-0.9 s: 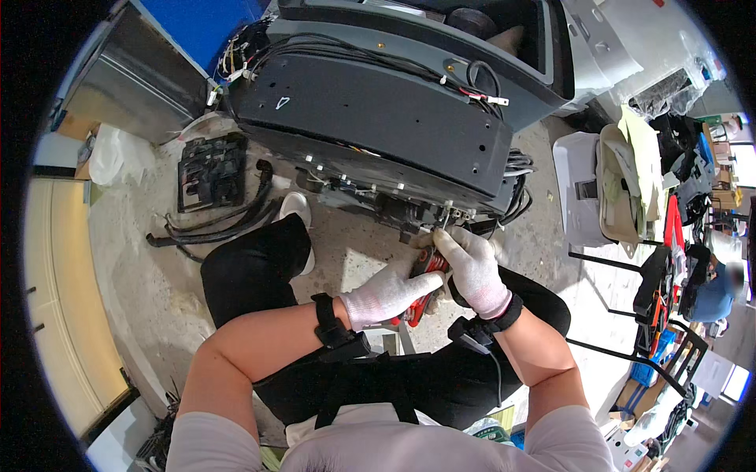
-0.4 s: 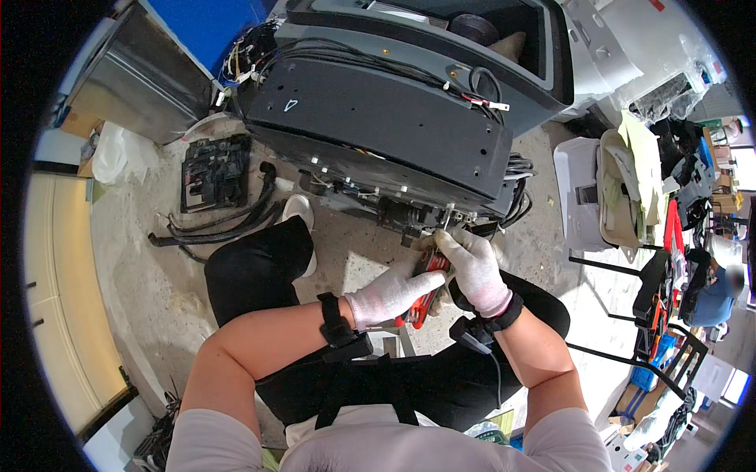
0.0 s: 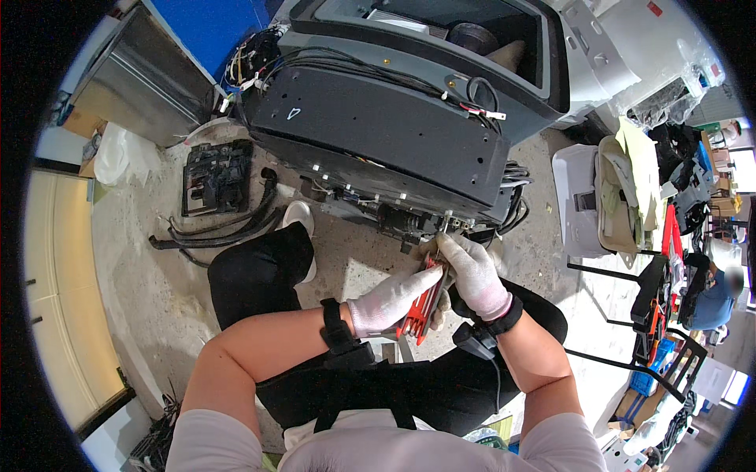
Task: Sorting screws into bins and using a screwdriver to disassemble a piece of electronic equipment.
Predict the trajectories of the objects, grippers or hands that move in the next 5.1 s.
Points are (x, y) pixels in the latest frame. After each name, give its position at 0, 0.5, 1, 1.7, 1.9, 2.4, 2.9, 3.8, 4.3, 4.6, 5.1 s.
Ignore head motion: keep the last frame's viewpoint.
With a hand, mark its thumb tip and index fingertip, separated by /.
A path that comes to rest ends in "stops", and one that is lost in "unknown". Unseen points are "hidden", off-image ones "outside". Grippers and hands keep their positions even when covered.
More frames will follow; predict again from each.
left hand: (437, 270)/(445, 286) (431, 259)/(451, 284) (435, 316)/(433, 308) (444, 294)/(438, 311) (439, 283)/(443, 313) (448, 295)/(452, 300) (449, 277)/(455, 306) (456, 290)/(443, 306) (437, 254)/(447, 299) (454, 298)/(445, 306) (450, 280)/(450, 262)
right hand: (444, 238)/(425, 251) (444, 274)/(418, 273) (417, 272)/(411, 261) (431, 275)/(420, 251) (444, 271)/(421, 253) (438, 264)/(438, 241) (451, 279)/(431, 261) (438, 273)/(441, 240) (466, 225)/(444, 217) (462, 227)/(442, 217) (460, 228)/(440, 218)

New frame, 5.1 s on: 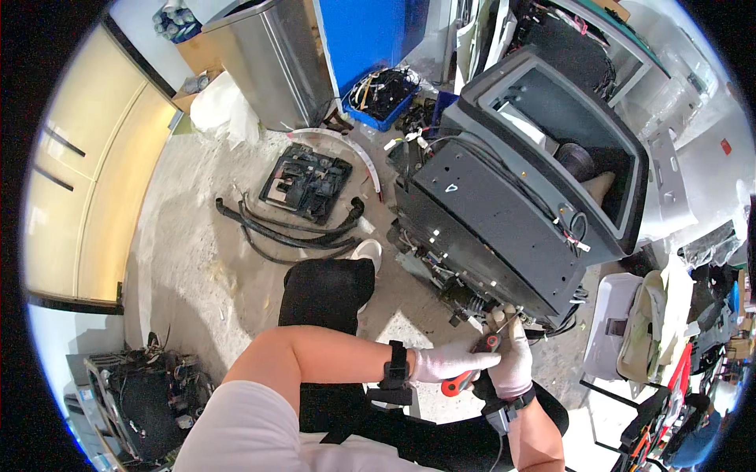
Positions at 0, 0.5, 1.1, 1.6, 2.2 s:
left hand: (497, 361)/(498, 348) (488, 344)/(493, 367) (495, 342)/(490, 360) (486, 341)/(484, 380) (488, 342)/(483, 366)

